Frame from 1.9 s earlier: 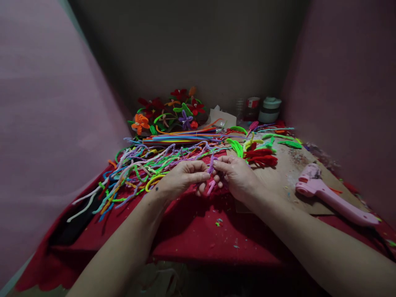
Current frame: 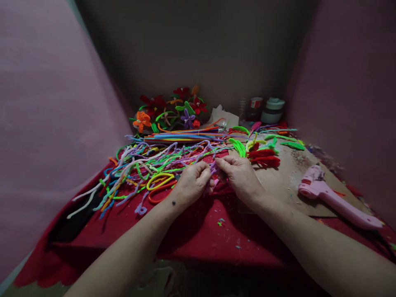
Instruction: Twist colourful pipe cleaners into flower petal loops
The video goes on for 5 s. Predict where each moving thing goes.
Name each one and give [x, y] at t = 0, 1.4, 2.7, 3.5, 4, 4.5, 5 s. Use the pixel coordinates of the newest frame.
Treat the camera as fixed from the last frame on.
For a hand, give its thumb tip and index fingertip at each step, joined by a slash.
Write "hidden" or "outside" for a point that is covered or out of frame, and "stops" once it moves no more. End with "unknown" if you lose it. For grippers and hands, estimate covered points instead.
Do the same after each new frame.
short purple pipe cleaner petal: [213, 168] [215, 163] [211, 159] stops
left hand: [213, 171]/[213, 178] [212, 166]/[211, 173] [210, 168]/[208, 167] [213, 164]/[213, 161] [213, 165]/[212, 167] [213, 167]/[207, 171] [210, 164]/[208, 169]
right hand: [214, 158]/[219, 171] [212, 171]/[214, 175] [214, 163]/[213, 165] [213, 159]/[214, 168] [216, 156]/[215, 161] [217, 155]/[218, 159] [210, 162]/[213, 168]

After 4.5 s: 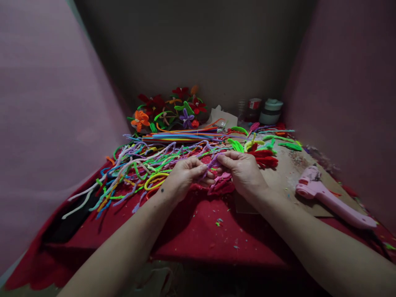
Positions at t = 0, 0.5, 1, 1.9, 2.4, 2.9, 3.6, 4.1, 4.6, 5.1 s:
short purple pipe cleaner petal: [213, 163] [212, 160] [211, 162] [210, 175] [207, 170] [205, 169] [206, 171] [206, 177] [206, 189] [209, 190]
left hand: [212, 167]/[206, 171] [208, 164]/[207, 169] [211, 169]/[205, 176] [209, 169]/[210, 171] [206, 164]/[205, 165] [210, 166]/[208, 169] [208, 164]/[207, 167] [206, 174]/[204, 179] [204, 180]/[202, 184] [212, 175]/[205, 181]
right hand: [216, 155]/[217, 159] [209, 162]/[212, 168] [209, 165]/[209, 168] [205, 173]/[209, 179] [203, 173]/[211, 184] [207, 171]/[213, 177] [206, 176]/[208, 180] [203, 181]/[208, 186] [200, 185]/[205, 190] [208, 187]/[211, 186]

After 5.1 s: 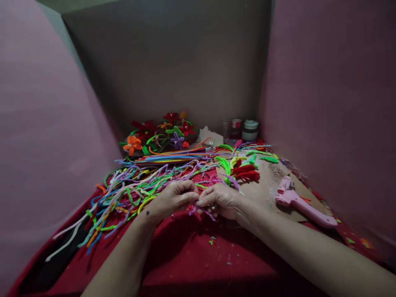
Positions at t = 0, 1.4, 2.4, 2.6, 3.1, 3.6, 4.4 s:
short purple pipe cleaner petal: [200, 210] [200, 198] [203, 186] [204, 182] [208, 183] [210, 181] [211, 182]
left hand: [202, 195]/[197, 201] [201, 188]/[198, 191] [205, 192]/[202, 192] [208, 196]/[203, 201] [205, 193]/[206, 198] [208, 189]/[205, 189] [204, 191]/[207, 190]
right hand: [199, 207]/[202, 205] [201, 203]/[204, 205] [201, 192]/[207, 197] [202, 188]/[208, 195] [203, 187]/[208, 192] [205, 183]/[208, 188] [207, 188]/[213, 191]

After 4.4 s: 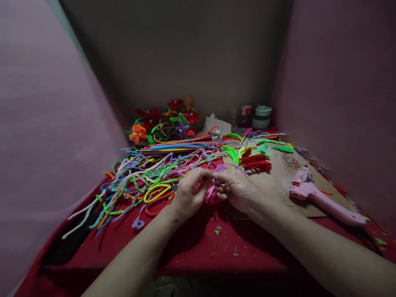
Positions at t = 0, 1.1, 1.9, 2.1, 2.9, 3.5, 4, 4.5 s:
left hand: [209, 179]/[213, 179] [210, 179]/[213, 185] [214, 179]/[212, 186] [214, 179]/[209, 190] [212, 180]/[209, 191] [216, 181]/[211, 191] [211, 179]/[208, 190] [211, 182]/[208, 188]
right hand: [213, 177]/[220, 180] [209, 175]/[212, 180] [213, 173]/[212, 179] [212, 171]/[213, 177] [213, 172]/[217, 178] [215, 166]/[221, 182] [215, 165]/[214, 172] [218, 166]/[216, 175]

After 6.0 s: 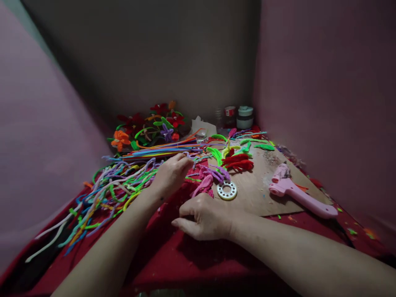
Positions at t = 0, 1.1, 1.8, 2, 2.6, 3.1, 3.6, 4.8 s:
long purple pipe cleaner: hidden [174, 160] [160, 165] [170, 161] [186, 152] [163, 163] [146, 202] [165, 183]
left hand: [193, 165]/[196, 165] [167, 175]/[171, 168] [159, 173]/[165, 172] [155, 174]/[158, 178] [167, 176]/[170, 162] [145, 163]/[146, 163] [134, 163]/[131, 163] [141, 164]/[137, 164]
right hand: [177, 224]/[190, 230] [162, 221]/[179, 232] [155, 163]/[158, 170] [176, 144]/[178, 150] [214, 133]/[209, 138] [190, 140]/[182, 149] [139, 243]/[158, 257] [161, 191]/[157, 185]

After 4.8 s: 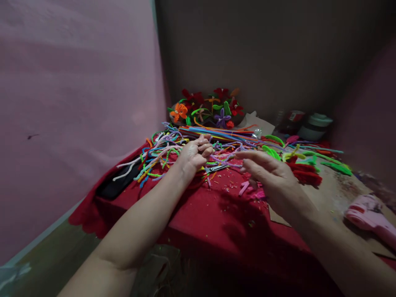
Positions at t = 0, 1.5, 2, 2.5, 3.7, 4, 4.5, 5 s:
long purple pipe cleaner: [222, 161] [237, 173] [247, 173] [248, 176] [251, 176] [252, 176] [248, 174] [258, 194]
red-handled scissors: [207, 172] [207, 172] [207, 172] [207, 172] [223, 167] [223, 168] [218, 153] [232, 151]
left hand: [204, 137]/[206, 135] [216, 138]/[215, 141] [208, 132]/[205, 139] [201, 172]/[199, 170] [211, 168]/[210, 172] [213, 170]/[211, 173] [222, 165]/[217, 162] [243, 158]/[238, 157]
right hand: [249, 165]/[235, 159] [238, 174]/[242, 177] [244, 171]/[245, 173] [246, 171]/[247, 168] [245, 170]/[251, 166] [246, 171]/[252, 166] [246, 170]/[246, 167] [242, 171]/[237, 173]

